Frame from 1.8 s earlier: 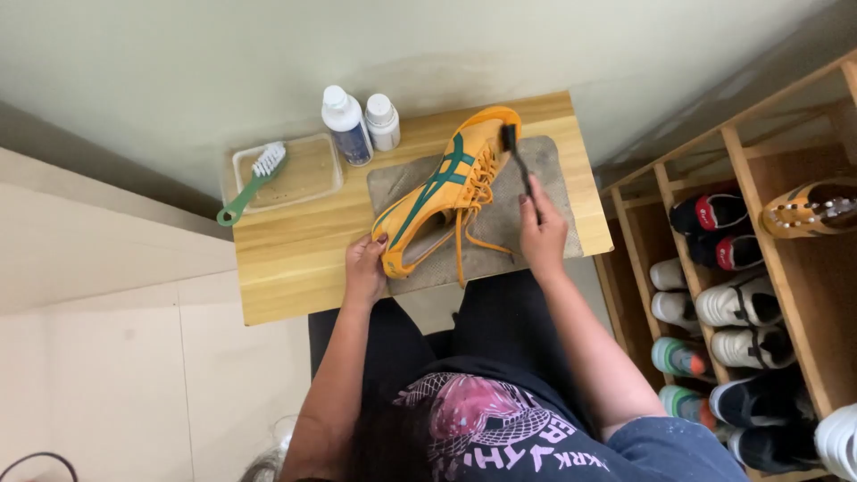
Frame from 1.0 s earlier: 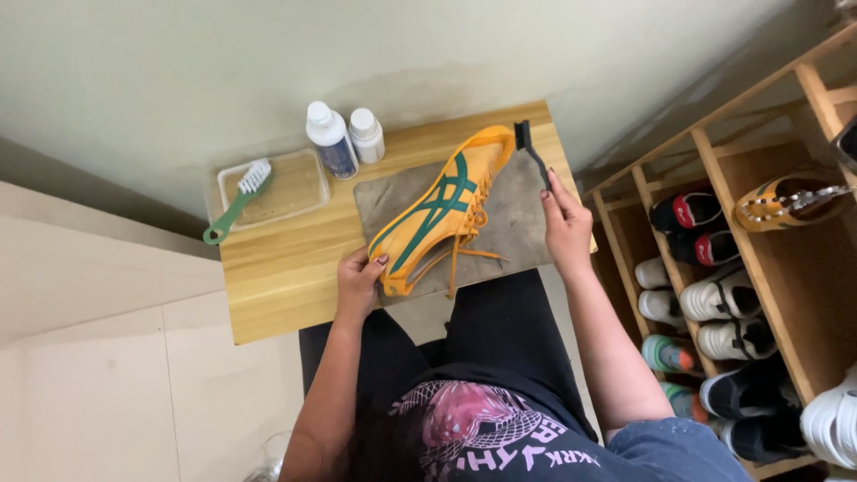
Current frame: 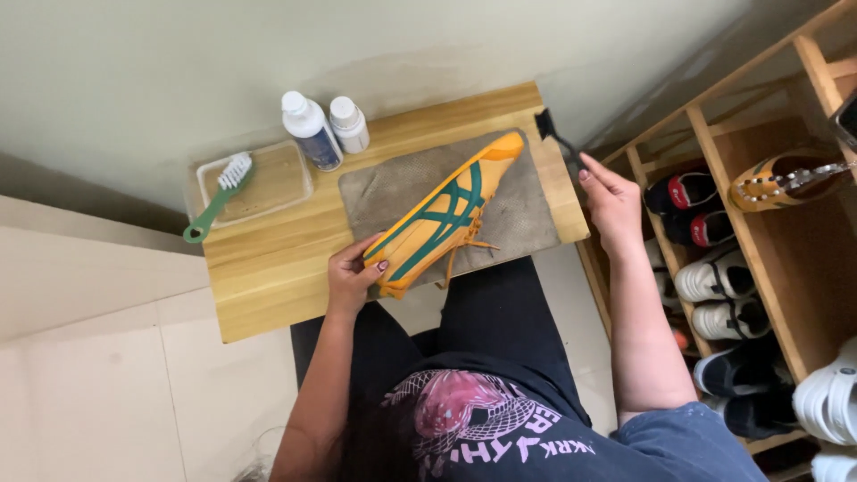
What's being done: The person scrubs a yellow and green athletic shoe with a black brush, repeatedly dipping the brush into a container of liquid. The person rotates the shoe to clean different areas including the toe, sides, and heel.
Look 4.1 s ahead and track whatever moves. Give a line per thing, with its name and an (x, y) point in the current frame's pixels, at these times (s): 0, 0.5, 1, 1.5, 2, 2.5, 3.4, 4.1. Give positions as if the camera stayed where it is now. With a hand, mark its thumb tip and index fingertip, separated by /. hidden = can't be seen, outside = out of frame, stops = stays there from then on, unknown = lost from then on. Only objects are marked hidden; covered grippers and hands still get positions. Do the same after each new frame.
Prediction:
black brush: (565, 143) (564, 159) (556, 182) (547, 195) (543, 195) (544, 193) (532, 198) (535, 198)
right hand: (582, 168)/(583, 149) (580, 192)/(582, 172) (576, 217)/(573, 199) (569, 232)/(560, 214) (566, 230)/(555, 213) (569, 227)/(560, 208) (555, 235)/(549, 214) (553, 232)/(549, 210)

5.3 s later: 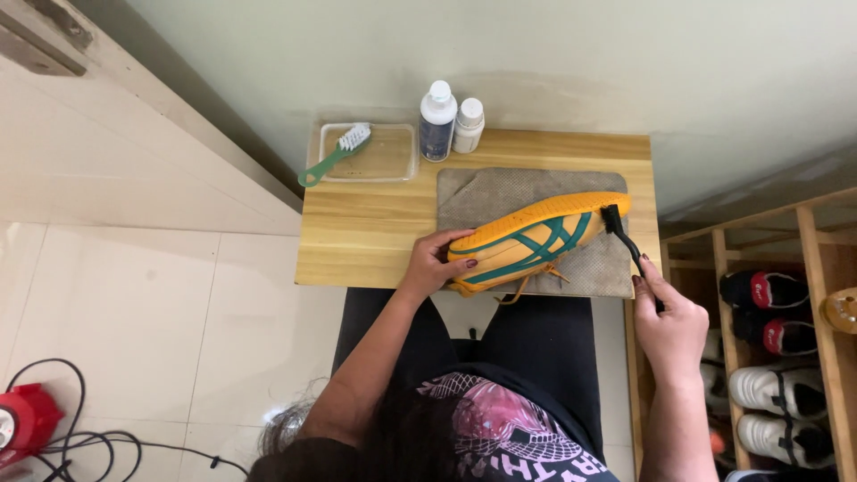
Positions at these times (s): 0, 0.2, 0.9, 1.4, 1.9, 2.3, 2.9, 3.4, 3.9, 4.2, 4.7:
black brush: (628, 242) (628, 242) (629, 243) (648, 236) (638, 239) (634, 239) (630, 244) (627, 244) (625, 229) (650, 221) (652, 218)
left hand: (476, 263)/(476, 234) (477, 262)/(476, 234) (477, 263)/(473, 231) (475, 262)/(472, 229) (472, 262)/(470, 231) (474, 260)/(471, 230) (476, 263)/(472, 231) (475, 262)/(472, 231) (468, 249)/(468, 228) stops
right hand: (642, 283)/(645, 263) (641, 284)/(644, 263) (638, 280)/(642, 261) (661, 274)/(662, 256) (656, 279)/(651, 262) (649, 282)/(648, 263) (641, 282)/(645, 263) (634, 285)/(638, 267) (635, 270)/(635, 252) (648, 254)/(657, 237) (651, 248)/(659, 234)

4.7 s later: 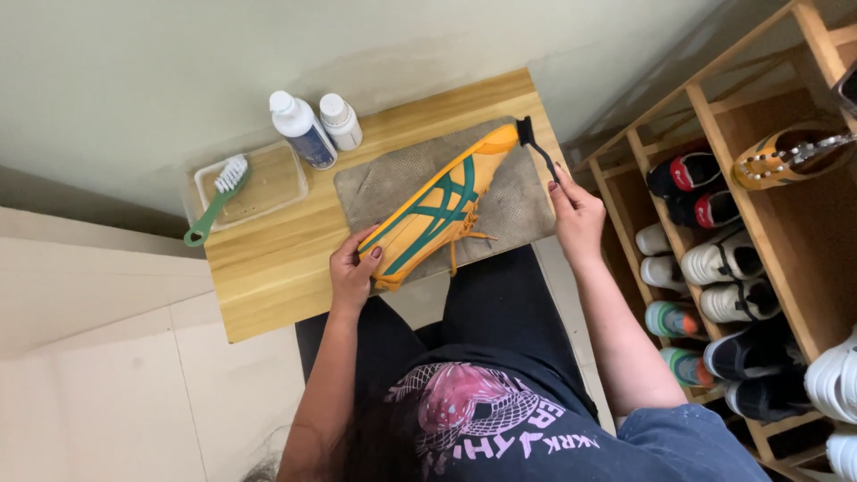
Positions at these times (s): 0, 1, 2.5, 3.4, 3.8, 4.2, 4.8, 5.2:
yellow and green athletic shoe: (435, 208) (436, 208) (423, 198) (422, 192) stops
black brush: (542, 153) (545, 159) (523, 141) (514, 145) (502, 151) (494, 165) (516, 160) (513, 162)
left hand: (383, 249)/(377, 226) (382, 247)/(379, 226) (356, 239)/(362, 247) (353, 236)/(362, 244) stops
right hand: (552, 182)/(554, 165) (557, 188)/(559, 170) (543, 165)/(539, 148) (530, 175)/(526, 157) (510, 191)/(510, 164) (521, 201)/(508, 180) (542, 192)/(531, 174) (540, 194)/(528, 174)

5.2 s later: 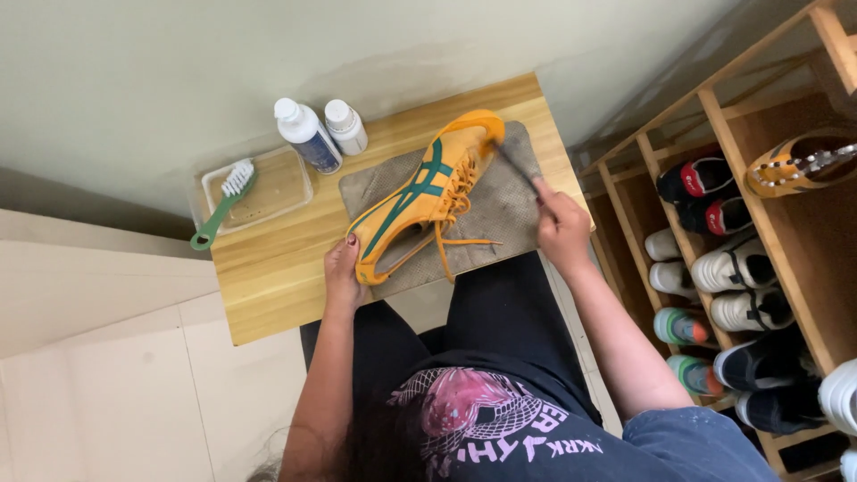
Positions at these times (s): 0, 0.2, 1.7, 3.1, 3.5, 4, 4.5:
yellow and green athletic shoe: (424, 195) (423, 195) (444, 224) (444, 194) (444, 197) (444, 194) (439, 185)
black brush: (517, 169) (509, 174) (553, 155) (464, 228) (467, 226) (456, 235) (446, 228)
left hand: (353, 239)/(363, 247) (352, 240)/(361, 249) (387, 257)/(378, 234) (417, 251)/(391, 222) (411, 258)/(391, 227) (398, 249)/(387, 227) (385, 236)/(380, 217)
right hand: (544, 202)/(532, 181) (532, 203)/(523, 184) (570, 182)/(568, 162) (500, 252)/(489, 241) (507, 246)/(495, 235) (495, 254)/(483, 242) (491, 252)/(473, 242)

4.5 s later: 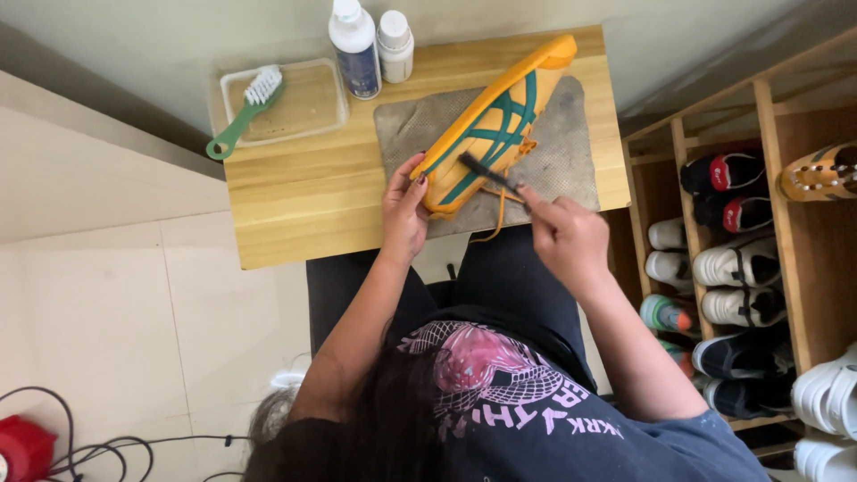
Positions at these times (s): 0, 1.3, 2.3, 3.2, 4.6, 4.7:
yellow and green athletic shoe: (489, 130) (474, 103) (482, 106) (490, 103) (478, 96) (478, 96)
black brush: (494, 177) (509, 160) (516, 143) (481, 175) (528, 132) (512, 146)
left hand: (422, 176)/(417, 155) (409, 170)/(405, 147) (448, 195)/(419, 147) (458, 193)/(432, 146) (438, 181)/(413, 147) (437, 180)/(413, 146)
right hand: (537, 209)/(522, 195) (536, 195)/(532, 176) (549, 173)/(543, 157) (535, 197)/(515, 186) (550, 167)/(547, 148) (543, 172)/(539, 154)

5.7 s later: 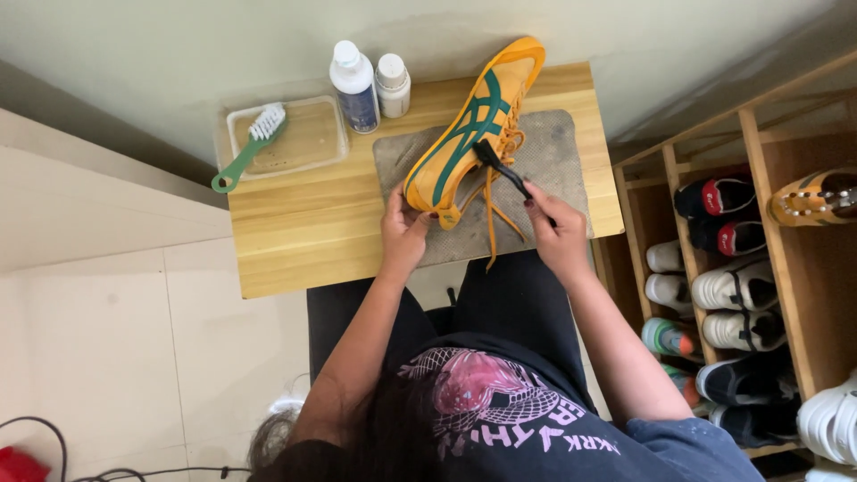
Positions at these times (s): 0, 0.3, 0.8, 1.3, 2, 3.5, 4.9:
black brush: (506, 171) (508, 170) (503, 176) (511, 169) (333, 139) (322, 142) (318, 149)
left hand: (436, 210)/(411, 177) (436, 210)/(412, 178) (434, 210)/(410, 178) (438, 209)/(411, 179) (450, 212)/(427, 178) (449, 215)/(422, 176) (377, 221)/(363, 191)
right hand: (527, 203)/(526, 185) (524, 207)/(525, 185) (523, 213)/(521, 194) (533, 205)/(528, 186) (371, 152)/(352, 139) (359, 152)/(343, 141) (364, 174)/(338, 157)

